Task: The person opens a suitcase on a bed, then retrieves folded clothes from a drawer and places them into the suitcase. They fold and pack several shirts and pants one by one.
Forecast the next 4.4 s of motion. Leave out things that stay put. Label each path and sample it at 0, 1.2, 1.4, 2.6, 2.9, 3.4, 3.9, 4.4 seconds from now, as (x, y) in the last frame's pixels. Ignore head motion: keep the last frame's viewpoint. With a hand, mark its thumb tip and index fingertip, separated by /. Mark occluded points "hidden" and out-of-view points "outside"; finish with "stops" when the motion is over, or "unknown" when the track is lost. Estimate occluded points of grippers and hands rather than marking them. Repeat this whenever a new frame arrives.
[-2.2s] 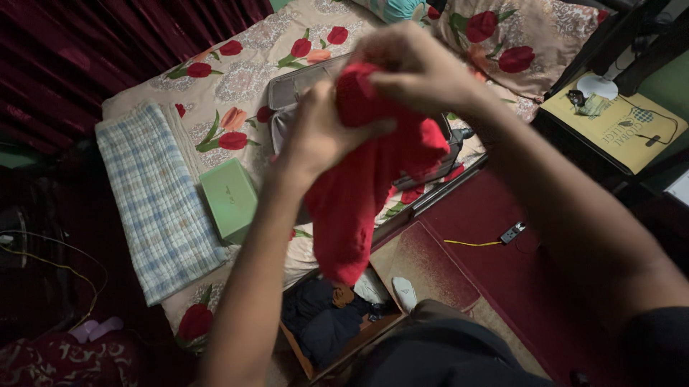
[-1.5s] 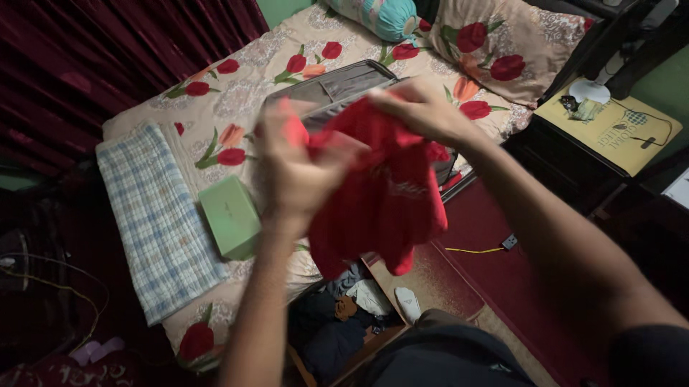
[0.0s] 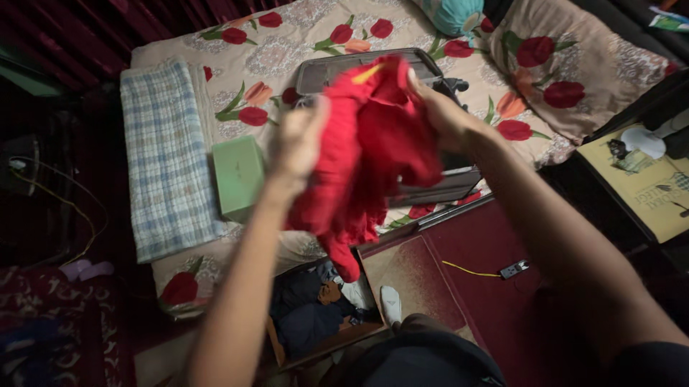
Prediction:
red t-shirt: (361, 156) (377, 168) (386, 170) (399, 252) (396, 246) (367, 212) (388, 169) (366, 158)
left hand: (319, 93)/(315, 130) (334, 179)/(357, 168) (353, 216)/(377, 209) (397, 285)/(399, 212) (388, 264)/(384, 218) (363, 204)/(367, 194) (381, 163)/(377, 162) (353, 156)/(346, 156)
right hand: (412, 78)/(384, 101) (383, 80)/(365, 82) (389, 80)/(378, 83) (389, 242)/(373, 246) (392, 238)/(379, 244) (415, 203)/(409, 208) (395, 173)/(388, 165) (370, 159)/(366, 159)

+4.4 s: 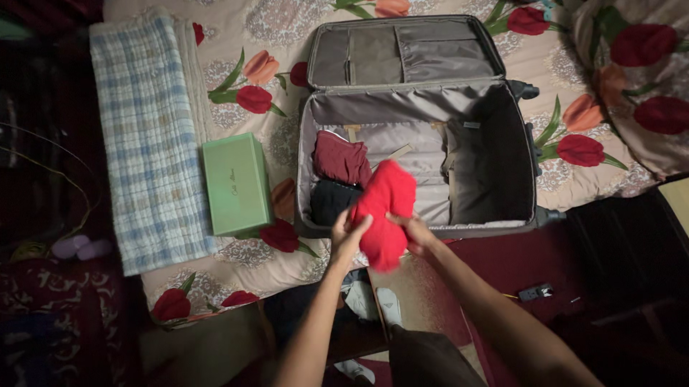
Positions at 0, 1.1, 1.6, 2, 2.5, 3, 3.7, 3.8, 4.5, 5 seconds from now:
red t-shirt: (384, 213) (347, 143) stops
pale gray-green t-shirt: (361, 300) (361, 300) (361, 300) (361, 300) (361, 300) (359, 308) (397, 335) (398, 328) (427, 282) (424, 303)
left hand: (367, 217)/(359, 206) (322, 249)/(326, 249) (319, 310)/(319, 310) (344, 324)/(344, 319) (367, 314)/(362, 310) (358, 317)/(355, 314) (383, 315)/(376, 306) (378, 300)/(378, 291) (421, 337)/(413, 295) (356, 271)/(350, 261)
right hand: (390, 214)/(385, 207) (360, 236)/(356, 232) (358, 301)/(355, 300) (379, 316)/(376, 314) (384, 325)/(381, 323) (384, 338)/(383, 335) (405, 315)/(402, 303) (408, 329)/(407, 309) (438, 276)/(432, 265) (504, 303)/(492, 296)

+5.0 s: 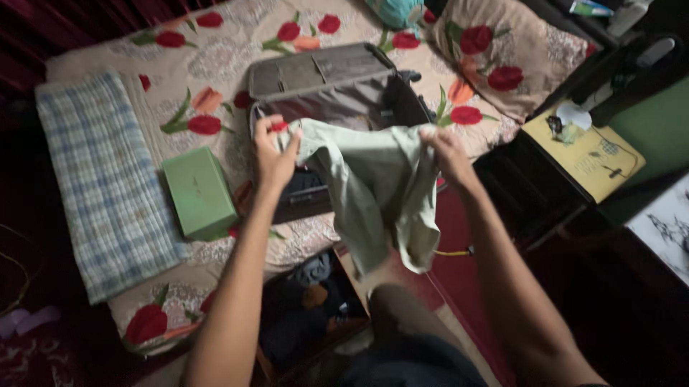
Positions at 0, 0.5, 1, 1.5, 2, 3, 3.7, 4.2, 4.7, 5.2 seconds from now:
pale gray-green t-shirt: (371, 183) (361, 163) (330, 133) (353, 134) (341, 155) (259, 92) (294, 112) (287, 105) (292, 122) (318, 145)
left hand: (300, 134)/(293, 132) (325, 157)/(314, 138) (208, 76)/(211, 58) (338, 145)/(344, 140) (318, 127)/(289, 128) outside (88, 14)/(133, 46) (58, 10)/(125, 10) (125, 49)/(184, 43) (346, 130)/(340, 109)
right hand: (425, 138)/(419, 146) (417, 105)/(412, 91) (423, 89)/(424, 86) (360, 164)/(357, 97) (380, 109)/(381, 93) (346, 4)/(341, 22) outside/(348, 1) outside (351, 1)/(337, 15) (322, 98)/(321, 109)

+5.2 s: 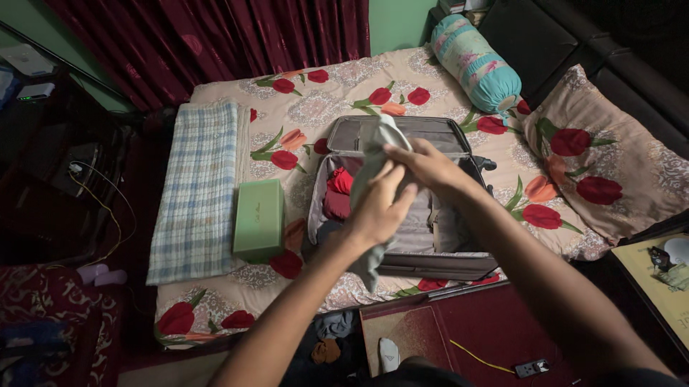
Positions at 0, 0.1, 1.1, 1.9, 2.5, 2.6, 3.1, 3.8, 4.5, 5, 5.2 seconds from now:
pale gray-green t-shirt: (377, 188) (388, 194) (404, 204) (388, 328) (425, 375) (418, 365) (392, 361) (389, 340) (387, 277) (339, 206) (336, 215)
left hand: (405, 181)/(403, 162) (398, 184)/(396, 158) (368, 225)/(387, 229) (362, 256)/(384, 265) (389, 363)/(416, 345) (385, 338)/(408, 317) (386, 280)/(386, 276) (394, 306)/(389, 299) (354, 244)/(342, 237) (339, 265)/(336, 263) (338, 276)/(334, 275)
right hand: (391, 149)/(387, 158) (395, 156)/(391, 161) (441, 158)/(429, 156) (419, 328)/(399, 311) (429, 335)/(405, 310) (422, 343)/(400, 320) (425, 354)/(412, 335) (446, 285)/(428, 277) (391, 250)/(391, 252) (351, 192)/(347, 202) (363, 227)/(363, 235)

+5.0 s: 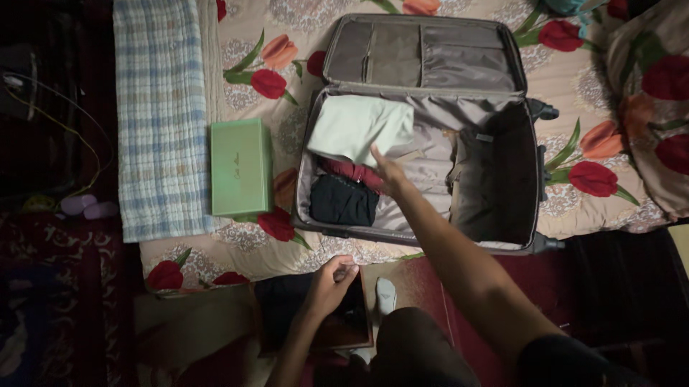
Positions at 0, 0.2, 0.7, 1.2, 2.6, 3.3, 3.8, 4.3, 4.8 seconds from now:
pale gray-green t-shirt: (361, 129) (355, 153) stops
brown tank top: (334, 297) (334, 297) (334, 297) (334, 297) (334, 297) outside outside outside outside
left hand: (357, 269)/(353, 258) (356, 280)/(351, 272) (332, 297)/(335, 293) (323, 301)/(323, 300) (339, 311)/(338, 309) outside outside outside outside
right hand: (376, 148)/(371, 154) (389, 191)/(388, 195) (397, 258)/(395, 258) (373, 307)/(371, 305) (371, 329)/(368, 325) (420, 378)/(429, 361) outside outside outside

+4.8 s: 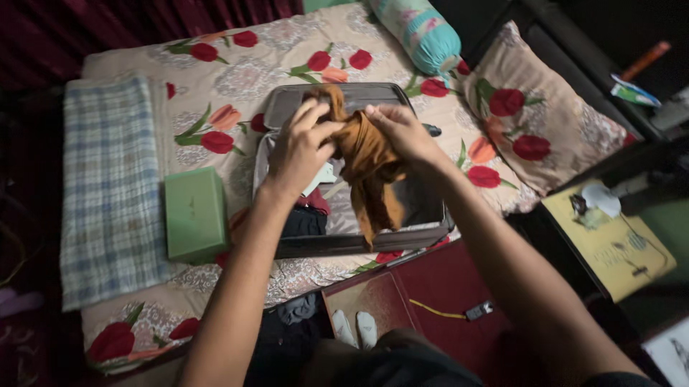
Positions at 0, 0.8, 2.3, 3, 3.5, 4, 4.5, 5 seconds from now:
brown tank top: (366, 156) (365, 159) (368, 176) (389, 178) (373, 171) (391, 176) (384, 173) (363, 171)
left hand: (332, 142)/(341, 123) (301, 109)/(282, 114) (311, 92)/(314, 76) (395, 92)/(410, 94) (328, 70)/(338, 50) (383, 147)/(371, 174) (326, 69)/(344, 52) (325, 77)/(333, 75)
right hand: (371, 112)/(360, 120) (467, 49)/(441, 78) (485, 58)/(455, 69) (414, 124)/(417, 44) (450, 112)/(444, 100) (439, 67)/(427, 75) (455, 59)/(456, 80) (419, 57)/(413, 72)

